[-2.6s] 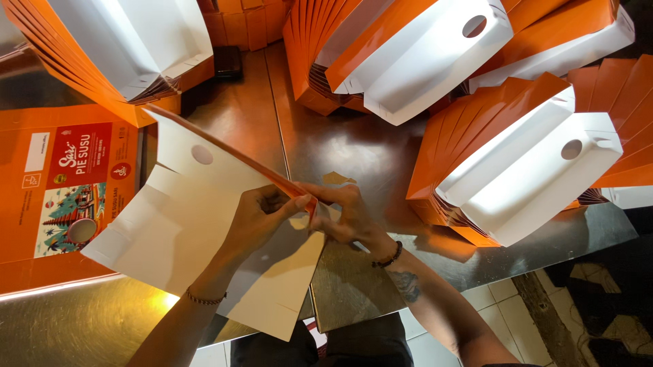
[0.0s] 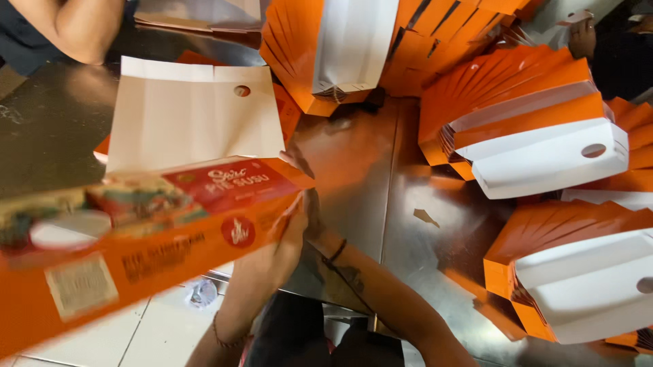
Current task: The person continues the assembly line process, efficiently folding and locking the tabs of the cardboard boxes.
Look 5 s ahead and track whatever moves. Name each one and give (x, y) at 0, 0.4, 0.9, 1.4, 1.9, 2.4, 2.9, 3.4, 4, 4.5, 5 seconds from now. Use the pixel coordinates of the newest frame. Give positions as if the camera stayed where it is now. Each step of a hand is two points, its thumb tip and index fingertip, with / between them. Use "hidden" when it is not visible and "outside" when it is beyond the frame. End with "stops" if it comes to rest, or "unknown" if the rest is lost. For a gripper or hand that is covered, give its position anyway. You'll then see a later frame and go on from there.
orange and white Pie Susu cardboard box: (143, 240) (241, 152) (333, 205) (340, 205) (345, 208) (352, 206) (355, 210) (355, 208) (351, 211) (351, 193) (358, 180)
left hand: (294, 224)/(299, 194) (440, 183)/(401, 209) (396, 183)/(403, 185) (419, 194)/(406, 183) (413, 193)/(409, 198) (419, 182)/(426, 180) (426, 198)/(435, 192) (433, 199)/(435, 192) (427, 199)/(425, 198) (419, 207)/(427, 183) (414, 200)/(423, 185)
right hand: (295, 202)/(305, 158) (381, 214)/(380, 232) (421, 194)/(417, 201) (414, 202)/(415, 191) (429, 196)/(430, 194) (434, 200)/(432, 204) (429, 200)/(421, 201) (429, 200)/(422, 201) (418, 206)/(418, 208) (412, 206)/(416, 205) (401, 218)/(419, 199)

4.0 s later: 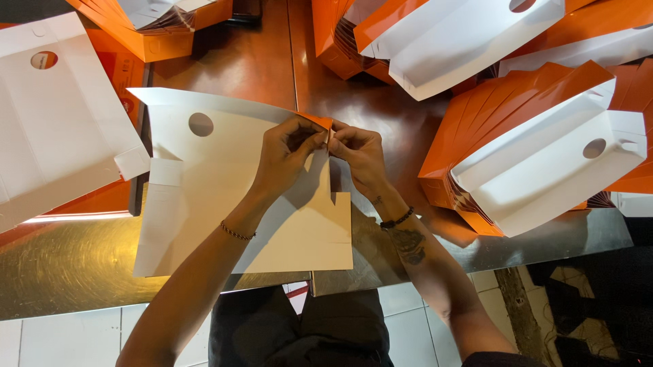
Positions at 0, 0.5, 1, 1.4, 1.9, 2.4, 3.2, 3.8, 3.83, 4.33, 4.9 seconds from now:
orange and white Pie Susu cardboard box: (240, 181) (230, 160) (231, 140) (228, 138) (218, 125) (242, 107) (242, 93) (236, 92) (234, 90) (231, 90) (310, 52)
left hand: (325, 138)/(325, 136) (320, 149)/(318, 117) (314, 141)/(317, 119) (307, 149)/(307, 141) (292, 130)/(295, 127) (322, 137)/(329, 141) (320, 137)/(320, 159) (310, 136)/(316, 136) (307, 138)/(316, 133) (320, 139)/(323, 124) (330, 144)/(329, 138)
right hand: (326, 145)/(329, 146) (318, 148)/(325, 144) (307, 168)/(321, 138) (314, 158)/(325, 135) (330, 139)/(338, 154) (334, 135)/(327, 142) (336, 130)/(334, 136) (329, 143)/(337, 143) (328, 145)/(337, 144) (314, 159)/(333, 118) (354, 128)/(366, 107)

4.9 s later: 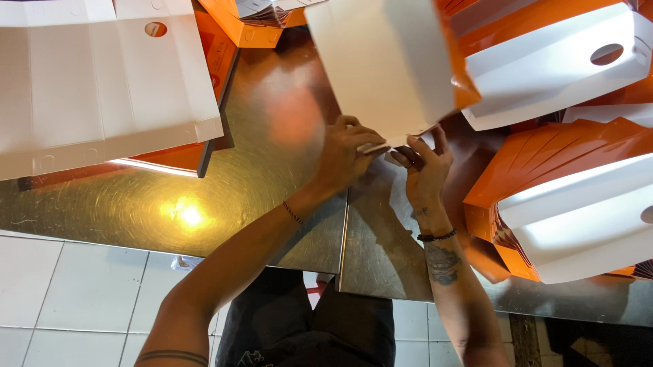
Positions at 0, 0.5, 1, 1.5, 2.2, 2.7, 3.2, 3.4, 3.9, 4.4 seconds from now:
orange and white Pie Susu cardboard box: (388, 66) (312, 72) (325, 60) (310, 74) (311, 94) (302, 107) (302, 111) (311, 88) (394, 78) (315, 88)
left hand: (387, 153)/(388, 147) (355, 129)/(358, 121) (371, 150)/(383, 146) (379, 146)/(384, 142) (356, 158)/(356, 147) (342, 172)/(339, 155) (387, 162)/(379, 136) (388, 161)/(379, 133) (340, 127)/(346, 121) (377, 149)/(391, 140)
right hand: (411, 144)/(426, 127) (381, 153)/(416, 125) (396, 143)/(402, 138) (396, 141)/(395, 137) (398, 148)/(400, 145) (385, 158)/(390, 154) (369, 165)/(380, 160) (388, 153)/(399, 150) (455, 135)/(460, 117) (384, 155)/(402, 128)

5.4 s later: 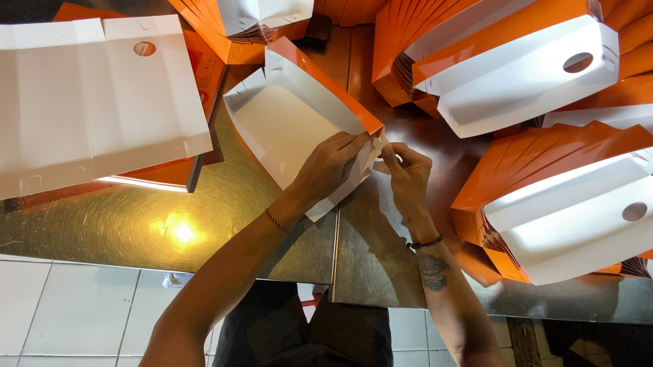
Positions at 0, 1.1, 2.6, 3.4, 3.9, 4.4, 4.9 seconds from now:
orange and white Pie Susu cardboard box: (301, 127) (307, 127) (296, 151) (301, 105) (317, 121) (338, 116) (321, 113)
left hand: (359, 156)/(375, 139) (369, 151)/(375, 144) (385, 174)/(375, 153) (360, 143)/(359, 148) (371, 196)/(370, 166) (357, 169)/(357, 168) (356, 163)/(359, 161)
right hand: (384, 150)/(377, 153) (383, 160)/(385, 159) (352, 177)/(363, 171) (360, 173)/(370, 140) (360, 169)/(377, 141) (399, 151)/(422, 127) (362, 162)/(378, 152)

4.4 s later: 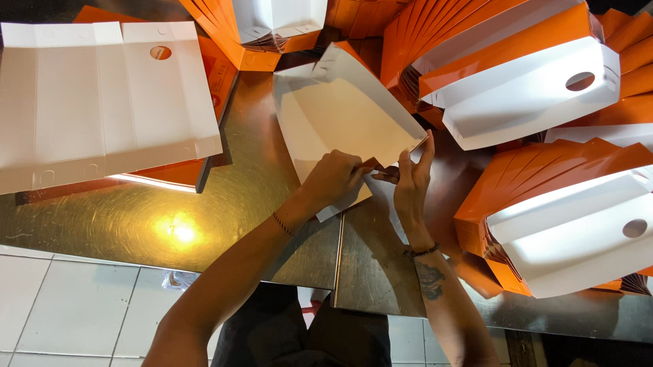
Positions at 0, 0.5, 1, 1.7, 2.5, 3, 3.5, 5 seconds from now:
orange and white Pie Susu cardboard box: (345, 124) (328, 120) (321, 129) (310, 137) (316, 134) (311, 142) (324, 135) (352, 87)
left hand: (361, 176)/(362, 176) (361, 170)/(364, 168) (363, 166)/(368, 166) (361, 165)/(363, 165) (379, 177)/(375, 163) (373, 179)/(366, 171) (376, 175)/(368, 184) (382, 151)/(386, 156)
right hand: (404, 160)/(427, 138) (367, 169)/(383, 160) (375, 164)/(378, 159) (366, 180)/(367, 177) (378, 173)/(380, 172) (370, 177)/(373, 175) (367, 175)/(381, 172) (377, 178)/(392, 159)

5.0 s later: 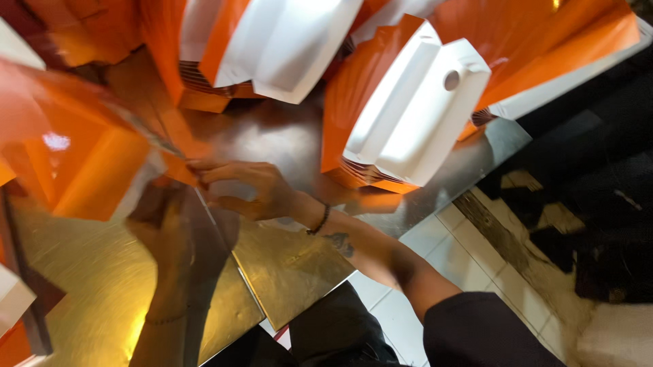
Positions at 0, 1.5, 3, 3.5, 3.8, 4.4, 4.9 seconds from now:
orange and white Pie Susu cardboard box: (87, 148) (77, 187) (91, 134) (96, 114) (112, 117) (91, 134) (73, 163)
left hand: (191, 179)/(196, 182) (191, 202)/(189, 196) (205, 185)/(197, 179) (199, 186)/(191, 177) (200, 188)/(190, 177) (202, 184)/(200, 176) (208, 189)/(204, 180)
right hand: (207, 207)/(204, 181) (215, 186)/(209, 178) (203, 199)/(200, 186) (205, 199)/(200, 187) (201, 197)/(198, 190) (209, 185)/(211, 179) (214, 193)/(215, 188)

